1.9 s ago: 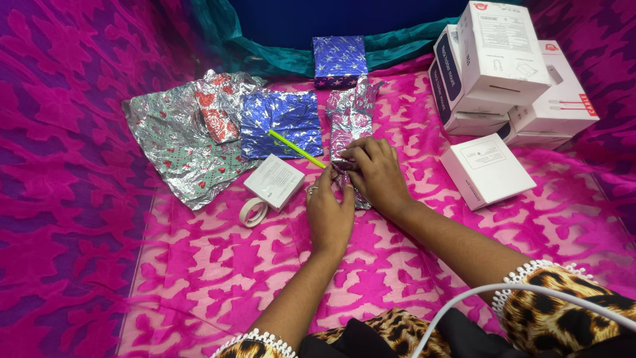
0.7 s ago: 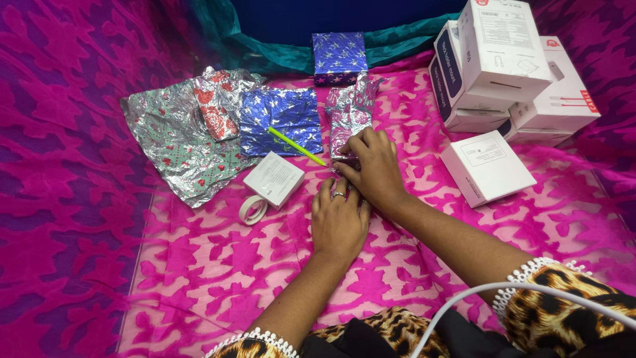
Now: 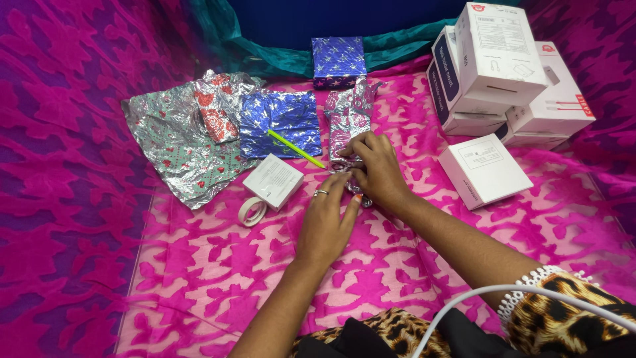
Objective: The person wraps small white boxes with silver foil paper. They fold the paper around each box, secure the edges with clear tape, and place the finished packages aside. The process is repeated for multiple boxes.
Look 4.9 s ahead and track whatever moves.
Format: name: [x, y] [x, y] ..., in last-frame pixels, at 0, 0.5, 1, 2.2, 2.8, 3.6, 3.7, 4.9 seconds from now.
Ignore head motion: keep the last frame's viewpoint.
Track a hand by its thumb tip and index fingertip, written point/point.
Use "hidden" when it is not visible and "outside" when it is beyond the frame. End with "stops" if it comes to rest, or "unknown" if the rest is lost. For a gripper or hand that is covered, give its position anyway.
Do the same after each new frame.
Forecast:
left hand: [359, 195]/[348, 170] [270, 201]/[252, 180] [256, 208]/[243, 199] [272, 202]/[261, 188] [266, 194]/[264, 189] [262, 195]/[266, 188] [262, 196]/[264, 191] [264, 197]/[265, 203]
right hand: [354, 172]/[344, 155] [358, 173]/[344, 154] [310, 168]/[306, 159] [275, 175]/[272, 170] [281, 175]/[279, 170] [280, 177]/[279, 172] [279, 178]/[279, 172] [275, 185]/[276, 177]

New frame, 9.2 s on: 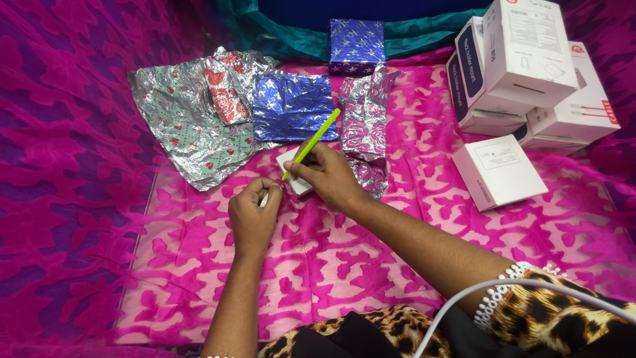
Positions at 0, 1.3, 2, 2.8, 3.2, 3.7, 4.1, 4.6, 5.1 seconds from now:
neon green pen: [312, 143] [310, 145] [321, 133] [283, 139] stops
roll of clear tape: [264, 199] [266, 199] [265, 203] [267, 209] [283, 207] [276, 183] [270, 171] stops
left hand: [275, 185]/[276, 188] [276, 184]/[276, 188] [276, 187]/[278, 192] [281, 196]/[282, 192] [299, 198]/[296, 193] [286, 183]/[283, 162] [269, 173]/[271, 155] [264, 176]/[254, 142] [288, 185]/[285, 174]
right hand: [289, 166]/[292, 163] [286, 169]/[292, 166] [297, 149]/[297, 151] [307, 141]/[301, 117] [304, 185]/[295, 163] [292, 157]/[304, 142] [290, 155]/[302, 136] [291, 161]/[303, 139] [300, 163]/[305, 149]

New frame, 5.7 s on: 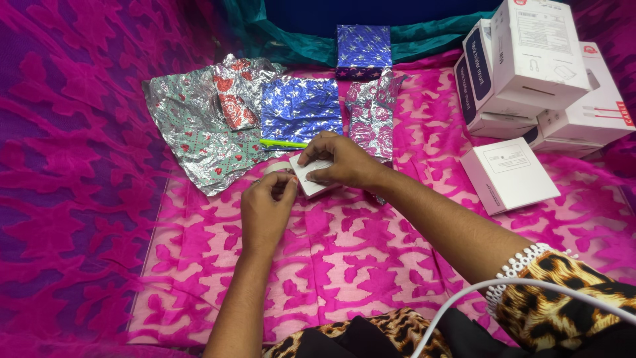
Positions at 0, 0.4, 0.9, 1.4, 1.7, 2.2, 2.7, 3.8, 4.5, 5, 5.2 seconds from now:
box in pink-patterned silver foil: [371, 132] [371, 132] [371, 132] [371, 132] [384, 133] [381, 134] [377, 132] stops
small white square box: [314, 174] [314, 174] [314, 174] [314, 174] [314, 174] [304, 164] [296, 162] stops
strip of clear tape: [299, 171] [298, 165] [323, 157] [378, 160] [387, 149] hidden hidden hidden hidden hidden hidden
left hand: [294, 179]/[292, 178] [291, 167]/[289, 166] [312, 161]/[312, 164] [367, 158]/[363, 156] [360, 159]/[360, 123] [348, 163]/[353, 128] [361, 161]/[344, 127] [376, 168]/[358, 122] [370, 171]/[355, 124] stops
right hand: [309, 179]/[303, 164] [310, 187]/[299, 163] [337, 161]/[333, 153] [394, 169]/[392, 160] [414, 157]/[413, 153] [383, 163]/[394, 116] [385, 154]/[400, 118] [387, 160]/[389, 145] [373, 167]/[378, 162] [371, 162]/[378, 160] [371, 162]/[379, 160]

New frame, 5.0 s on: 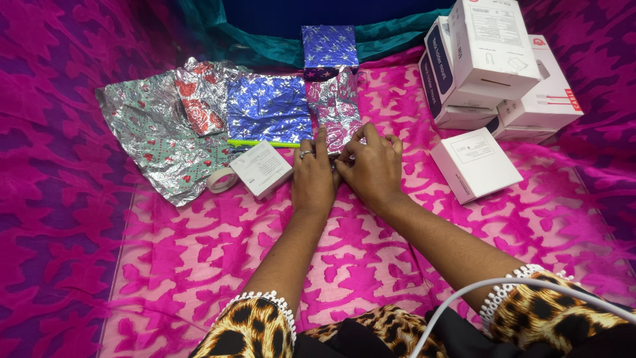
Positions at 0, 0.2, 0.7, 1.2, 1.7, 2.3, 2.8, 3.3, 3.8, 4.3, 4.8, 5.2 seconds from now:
left hand: [340, 167]/[319, 125] [340, 167]/[320, 125] [343, 168]/[320, 125] [348, 168]/[321, 127] [349, 167]/[321, 127] [334, 166]/[320, 126] [349, 168]/[319, 126] [343, 170]/[331, 130] [350, 165]/[349, 131] [361, 167]/[351, 122] stops
right hand: [339, 163]/[346, 161] [339, 163]/[347, 161] [339, 162]/[351, 149] [345, 159]/[351, 145] [353, 156]/[353, 142] [333, 166]/[352, 128] [345, 161]/[365, 122] [358, 177]/[374, 147] [365, 174]/[382, 152] [374, 182]/[381, 174] [380, 191]/[387, 192] [382, 202]/[387, 184]

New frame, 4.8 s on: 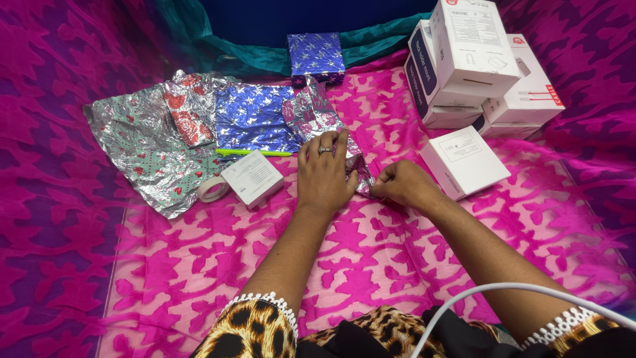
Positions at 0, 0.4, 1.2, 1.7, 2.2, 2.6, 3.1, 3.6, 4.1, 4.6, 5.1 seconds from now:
right hand: [373, 193]/[380, 194] [375, 204]/[380, 186] [371, 191]/[381, 182] [375, 195]/[383, 183] [365, 173]/[376, 156] [358, 171]/[369, 161] [357, 176]/[365, 168] [353, 179]/[366, 163] [355, 183]/[361, 169] [355, 174]/[355, 171] [346, 185]/[342, 181]

